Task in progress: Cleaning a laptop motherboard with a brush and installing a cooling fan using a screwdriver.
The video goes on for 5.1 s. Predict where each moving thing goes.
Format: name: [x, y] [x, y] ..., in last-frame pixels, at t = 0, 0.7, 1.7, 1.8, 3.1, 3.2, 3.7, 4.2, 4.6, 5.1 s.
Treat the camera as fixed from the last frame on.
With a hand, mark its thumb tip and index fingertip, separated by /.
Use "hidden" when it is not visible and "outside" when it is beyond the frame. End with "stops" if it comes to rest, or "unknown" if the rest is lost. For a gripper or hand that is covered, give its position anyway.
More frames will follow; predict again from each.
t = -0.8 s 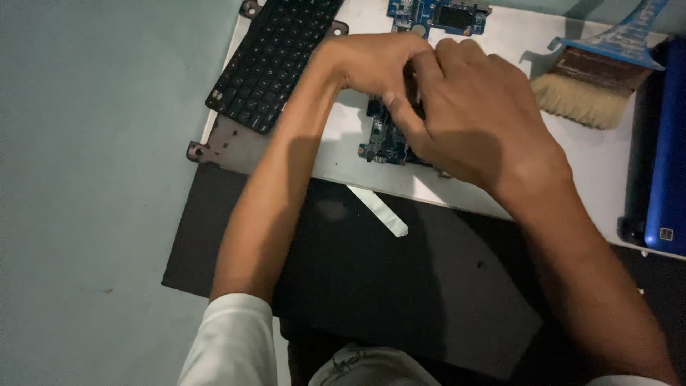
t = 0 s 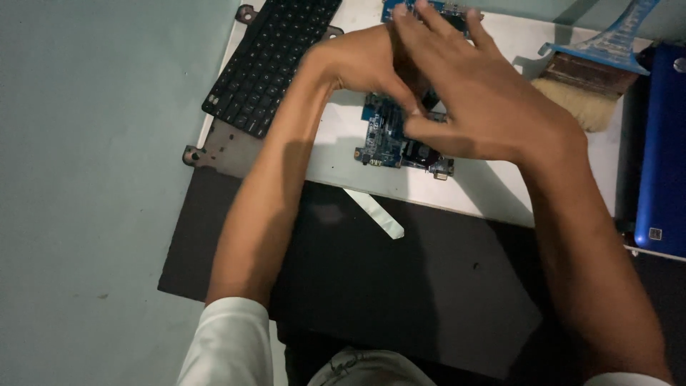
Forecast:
blue-handled screwdriver: [426, 94] [422, 108] [421, 109] [421, 109] [431, 95] [431, 96] [500, 66] [492, 76] [457, 82] [451, 86]
left hand: [421, 116]/[438, 78] [410, 120]/[424, 105] [417, 97]/[437, 55] [408, 87]/[438, 52] [414, 88]/[438, 55] [412, 90]/[436, 56] [419, 137]/[407, 108] [417, 116]/[419, 101] [395, 134]/[414, 118] [408, 128]/[414, 119]
right hand: [405, 126]/[393, 16] [398, 137]/[388, 28] [403, 96]/[425, 63] [410, 115]/[421, 95] [414, 95]/[430, 80] [409, 93]/[441, 88] [477, 44]/[504, 42] [473, 57]/[496, 57] [446, 69]/[463, 58] [438, 79]/[451, 63]

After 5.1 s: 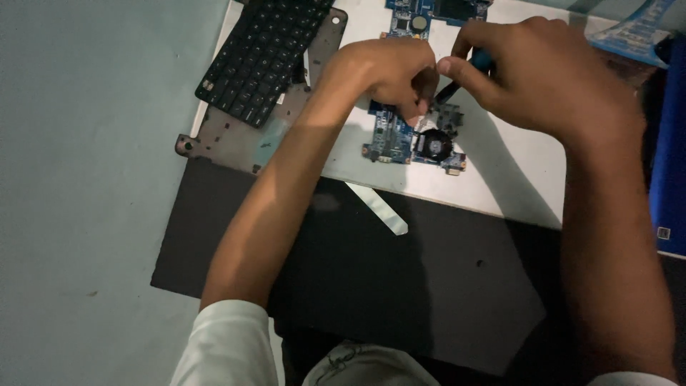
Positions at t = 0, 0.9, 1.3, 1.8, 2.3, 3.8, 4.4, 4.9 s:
blue-handled screwdriver: [463, 77] [497, 102] [472, 181] [472, 178] [456, 92] [449, 101] [445, 101] [441, 108]
left hand: [415, 121]/[421, 111] [416, 130]/[434, 101] [418, 128]/[432, 106] [417, 126]/[430, 105] [424, 124]/[431, 107] [422, 131]/[422, 108] [413, 108]/[411, 107] [418, 109]/[410, 101]
right hand: [451, 69]/[464, 53] [456, 79]/[479, 79] [428, 164]/[459, 137] [429, 165]/[460, 140] [427, 74]/[461, 86] [439, 104]/[448, 89] [420, 100]/[451, 73] [429, 102]/[446, 77]

